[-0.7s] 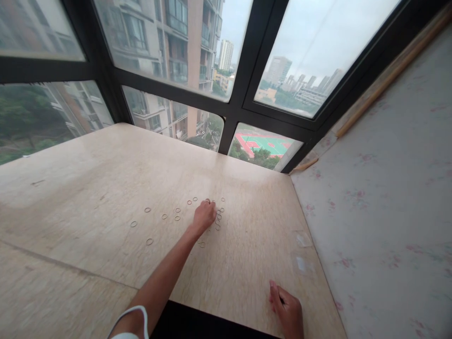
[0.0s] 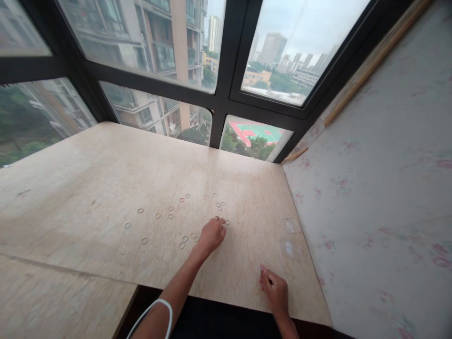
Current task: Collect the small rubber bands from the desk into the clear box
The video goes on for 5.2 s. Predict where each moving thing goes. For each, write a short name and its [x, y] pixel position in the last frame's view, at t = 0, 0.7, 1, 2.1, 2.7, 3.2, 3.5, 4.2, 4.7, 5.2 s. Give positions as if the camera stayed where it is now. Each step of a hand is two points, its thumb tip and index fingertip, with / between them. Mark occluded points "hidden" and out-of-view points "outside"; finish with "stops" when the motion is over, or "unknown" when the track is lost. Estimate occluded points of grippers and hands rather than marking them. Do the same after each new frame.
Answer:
dark rubber band: [227, 222] [227, 222] [227, 222] [227, 222] [227, 222] [227, 222] [227, 222] [227, 222] [227, 222] [234, 229]
left hand: [223, 227]/[224, 225] [190, 243]/[191, 241] [186, 246]/[187, 242] [195, 255]/[197, 251] [195, 255]/[197, 252] [196, 258]/[198, 254] stops
right hand: [262, 268]/[262, 286] [264, 268]/[262, 287] [264, 270]/[262, 287] [262, 272]/[262, 291] [263, 271]/[262, 289] [265, 279]/[262, 296] [269, 316]/[268, 327] [265, 277]/[262, 267] [234, 225]/[231, 220] [237, 229]/[237, 231]

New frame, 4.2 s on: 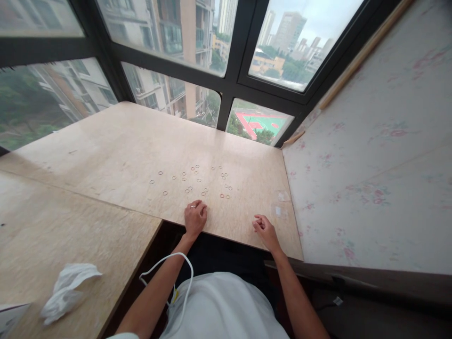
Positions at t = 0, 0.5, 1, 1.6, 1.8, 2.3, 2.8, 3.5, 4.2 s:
dark rubber band: [230, 188] [230, 188] [234, 193] [267, 202] [281, 202] [282, 204] hidden hidden hidden
small rubber band: [222, 174] [222, 174] [222, 174] [222, 174] [222, 174] [222, 174] [222, 174] [223, 174] [257, 187]
left hand: [204, 209]/[207, 207] [205, 208]/[206, 206] [204, 208]/[206, 206] [206, 206]/[206, 206] [206, 206]/[207, 205] [206, 205]/[206, 204] [218, 178]/[219, 177] [221, 174]/[221, 175] [257, 182]/[255, 184]
right hand: [255, 222]/[254, 218] [234, 189]/[232, 187] [236, 194]/[236, 194] [268, 201]/[267, 204] [281, 202]/[280, 204] [282, 204]/[280, 206] [258, 219]/[255, 220] stops

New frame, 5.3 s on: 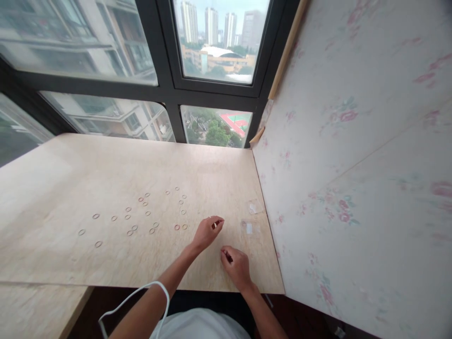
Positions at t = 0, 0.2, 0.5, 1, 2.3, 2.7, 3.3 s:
dark rubber band: [96, 216] [96, 216] [96, 216] [96, 216] [96, 216] [100, 221] [109, 217]
left hand: [222, 222]/[225, 224] [202, 237]/[206, 237] [189, 254]/[194, 254] [187, 255]/[192, 254] unknown
right hand: [223, 252]/[219, 253] [222, 252]/[219, 253] [211, 241]/[209, 241] [190, 214]/[188, 216] [95, 217]/[97, 217] [95, 221]/[99, 216] [108, 215]/[114, 217]

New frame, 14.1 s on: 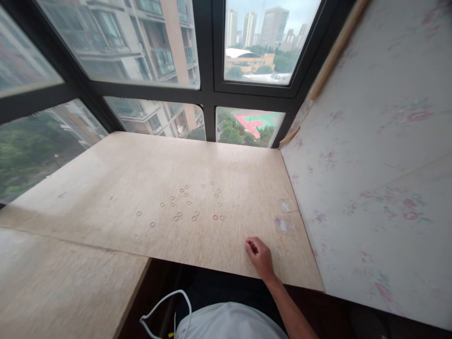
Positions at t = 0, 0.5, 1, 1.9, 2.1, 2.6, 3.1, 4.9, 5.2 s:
red rubber band: [215, 218] [215, 218] [215, 218] [218, 219] [222, 219] [268, 218] [283, 217] hidden hidden
right hand: [248, 244]/[246, 245] [249, 244]/[246, 245] [248, 244]/[246, 245] [249, 242]/[245, 244] [249, 243]/[246, 244] [251, 245]/[247, 245] [252, 245]/[250, 247] [180, 197]/[180, 196] [178, 191]/[177, 190]

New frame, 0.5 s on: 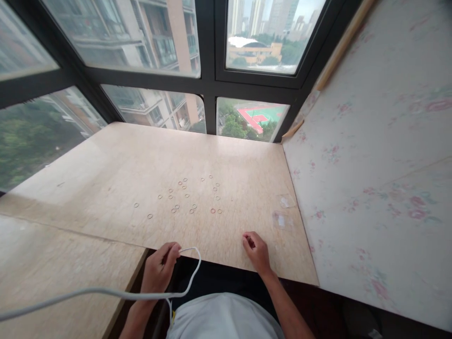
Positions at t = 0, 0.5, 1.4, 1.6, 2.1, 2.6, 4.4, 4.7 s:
red rubber band: [213, 211] [213, 211] [214, 212] [218, 213] [264, 213] [280, 213] hidden hidden
left hand: [177, 250]/[179, 255] [206, 214]/[205, 216] [213, 213]/[211, 216] [216, 213]/[215, 215] [265, 213]/[259, 211] [279, 212]/[278, 212] unknown
right hand: [245, 238]/[242, 238] [244, 238]/[241, 238] [245, 236]/[241, 237] [245, 236]/[241, 238] [246, 239]/[243, 238] [247, 239]/[245, 241] [177, 189]/[176, 188] [175, 184]/[174, 182]

